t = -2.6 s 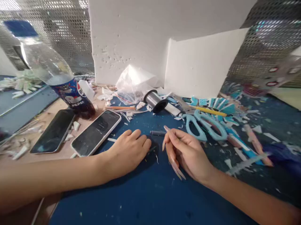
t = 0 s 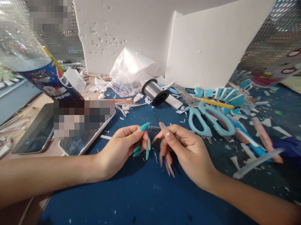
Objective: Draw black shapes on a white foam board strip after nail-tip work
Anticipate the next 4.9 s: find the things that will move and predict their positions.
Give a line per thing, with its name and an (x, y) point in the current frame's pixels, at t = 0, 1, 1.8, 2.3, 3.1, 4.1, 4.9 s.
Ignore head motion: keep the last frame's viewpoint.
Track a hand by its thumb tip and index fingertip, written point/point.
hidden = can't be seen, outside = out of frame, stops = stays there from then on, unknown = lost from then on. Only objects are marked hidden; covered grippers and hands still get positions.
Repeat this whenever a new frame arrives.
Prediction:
thin metal wire piece: (154, 134) (153, 135) (153, 136) (154, 137) (154, 144) (151, 144) (175, 120)
left hand: (147, 128)/(145, 141) (145, 128)/(146, 139) (150, 128)/(147, 139) (150, 131)/(148, 145) (139, 141)/(138, 151) (138, 138)/(136, 153) (161, 161)/(148, 125)
right hand: (163, 129)/(159, 140) (159, 135)/(158, 146) (161, 134)/(163, 150) (161, 136)/(164, 153) (155, 140)/(162, 158) (155, 144)/(157, 157) (183, 118)/(182, 137)

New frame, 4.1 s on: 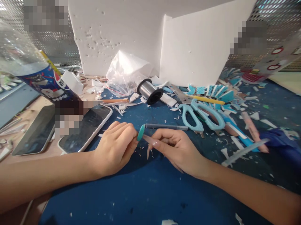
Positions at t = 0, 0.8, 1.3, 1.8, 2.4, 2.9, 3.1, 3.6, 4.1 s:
thin metal wire piece: (145, 138) (167, 116) (177, 111) (181, 110) (177, 112) (168, 120) (164, 120) (150, 126) (147, 130)
gray pen: (166, 127) (166, 127) (173, 114) stops
left hand: (134, 134)/(132, 147) (157, 155)/(143, 122) (155, 153)/(143, 119) (150, 131)/(139, 110) (146, 131)/(142, 132) (144, 131)/(141, 142) (142, 127)/(136, 139) (138, 123)/(136, 133) (140, 123)/(136, 135)
right hand: (148, 138)/(151, 150) (174, 113)/(174, 131) (179, 108)/(176, 123) (186, 106)/(178, 121) (182, 108)/(178, 125) (175, 114)/(172, 129) (173, 113)/(170, 128) (164, 127)/(157, 140) (160, 130)/(154, 143)

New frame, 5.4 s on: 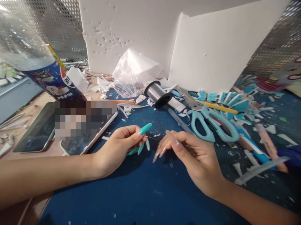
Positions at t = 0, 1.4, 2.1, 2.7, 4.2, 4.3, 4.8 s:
left hand: (148, 130)/(143, 143) (151, 135)/(142, 145) (152, 138)/(143, 150) (138, 130)/(130, 145) (144, 142)/(141, 155) (144, 144)/(140, 156) (142, 141)/(142, 148)
right hand: (170, 140)/(164, 155) (167, 141)/(168, 160) (162, 145)/(171, 165) (159, 143)/(162, 162) (160, 153)/(153, 151) (158, 154)/(154, 161) (167, 136)/(170, 158)

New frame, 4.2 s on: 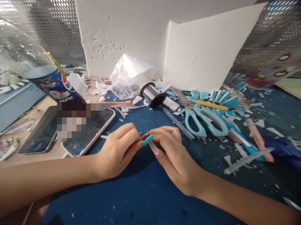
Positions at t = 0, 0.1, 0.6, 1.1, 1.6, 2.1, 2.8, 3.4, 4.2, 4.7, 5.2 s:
thin metal wire piece: (147, 139) (148, 139) (154, 133) (156, 129) (155, 129) (155, 130) (150, 139) stops
left hand: (139, 138)/(136, 149) (139, 139)/(136, 150) (137, 137)/(138, 144) (130, 140)/(131, 145) (138, 129)/(133, 139) (135, 126)/(132, 137) (143, 128)/(138, 141) (142, 128)/(137, 143) (142, 128)/(138, 142) (143, 128)/(138, 142) (145, 127)/(137, 144)
right hand: (154, 148)/(147, 147) (152, 148)/(148, 155) (160, 132)/(163, 152) (161, 128)/(163, 146) (162, 128)/(164, 146) (163, 129)/(165, 147) (159, 139)/(163, 157) (158, 138)/(161, 157) (158, 138)/(161, 157) (156, 137)/(161, 157) (159, 138)/(163, 158)

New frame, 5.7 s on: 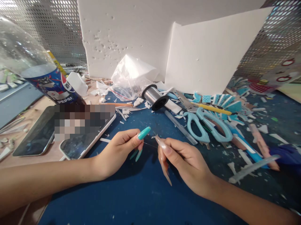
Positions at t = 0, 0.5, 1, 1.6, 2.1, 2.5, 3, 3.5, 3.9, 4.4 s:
thin metal wire piece: (151, 144) (151, 146) (154, 147) (147, 145) (155, 147) (173, 136) (173, 132) (171, 130) (169, 138) (156, 142)
left hand: (146, 133)/(137, 150) (146, 133)/(138, 150) (151, 142)/(140, 152) (142, 138)/(133, 156) (153, 143)/(134, 151) (169, 131)/(156, 140) (143, 126)/(139, 130) (139, 133)/(142, 135) (158, 143)/(146, 157) (157, 136)/(145, 152)
right hand: (162, 144)/(165, 165) (160, 144)/(164, 165) (157, 145)/(164, 165) (152, 147)/(158, 168) (161, 143)/(162, 163) (181, 137)/(167, 152) (183, 129)/(179, 149) (181, 127)/(178, 147) (179, 135)/(177, 154) (164, 141)/(167, 163)

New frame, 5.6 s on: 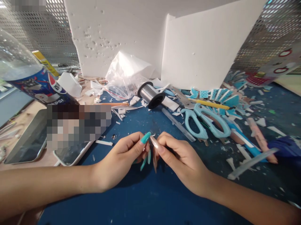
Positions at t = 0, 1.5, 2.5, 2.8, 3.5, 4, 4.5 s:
thin metal wire piece: (151, 144) (155, 142) (154, 138) (157, 141) (161, 137) (154, 147) (153, 149)
left hand: (151, 137)/(145, 153) (153, 137)/(147, 149) (147, 134)/(136, 149) (151, 138)/(144, 152) (151, 136)/(142, 147) (151, 133)/(140, 147) (150, 132)/(140, 147)
right hand: (156, 144)/(159, 164) (158, 140)/(160, 158) (161, 134)/(162, 155) (164, 139)/(166, 160) (171, 137)/(171, 158) (165, 148)/(172, 170) (162, 148)/(168, 169)

